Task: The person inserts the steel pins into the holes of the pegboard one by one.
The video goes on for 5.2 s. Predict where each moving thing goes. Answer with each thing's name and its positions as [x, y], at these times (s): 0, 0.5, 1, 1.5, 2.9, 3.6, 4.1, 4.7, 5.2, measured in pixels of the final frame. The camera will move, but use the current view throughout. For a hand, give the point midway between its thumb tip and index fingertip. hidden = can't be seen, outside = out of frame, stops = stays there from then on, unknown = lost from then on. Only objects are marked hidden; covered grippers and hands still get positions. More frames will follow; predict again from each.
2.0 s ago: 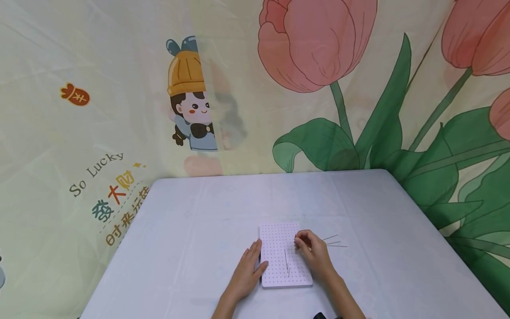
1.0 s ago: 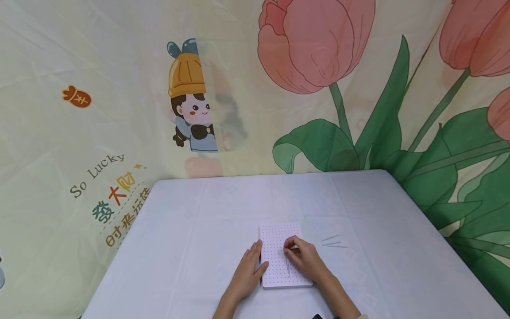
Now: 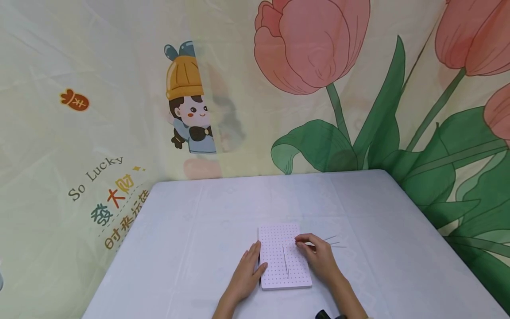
thin steel pin: [338, 246] [335, 247] [332, 247] [332, 247] [285, 248] stops
right hand: [296, 243] [330, 244] [331, 248] [330, 247] [286, 243] [283, 247] [282, 248] [283, 247] [300, 238]

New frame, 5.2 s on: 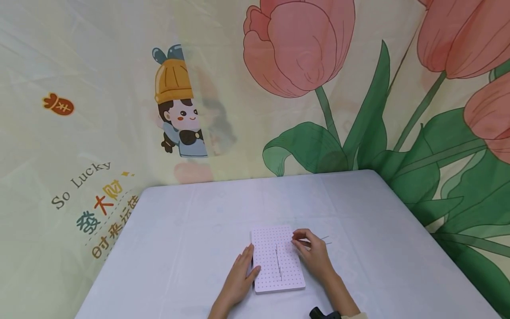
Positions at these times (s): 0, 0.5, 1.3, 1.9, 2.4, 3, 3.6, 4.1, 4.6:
thin steel pin: [328, 243] [324, 244] [318, 246] [317, 246] [296, 241] [276, 246] stops
right hand: [292, 239] [315, 247] [318, 248] [315, 247] [295, 234] [277, 241] [273, 245] [274, 245] [288, 235]

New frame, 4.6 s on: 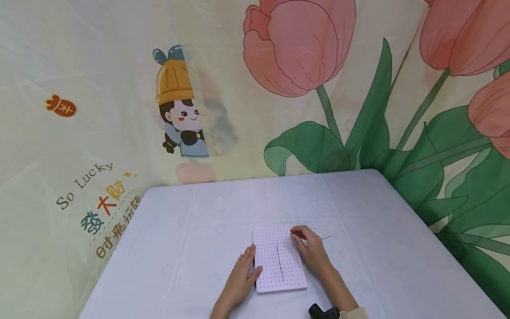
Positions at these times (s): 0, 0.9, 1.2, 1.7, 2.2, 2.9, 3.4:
thin steel pin: [326, 237] [320, 238] [320, 239] [320, 238] [297, 237] [276, 241] [276, 242]
right hand: [289, 235] [318, 241] [318, 241] [318, 238] [299, 231] [276, 239] [275, 242]

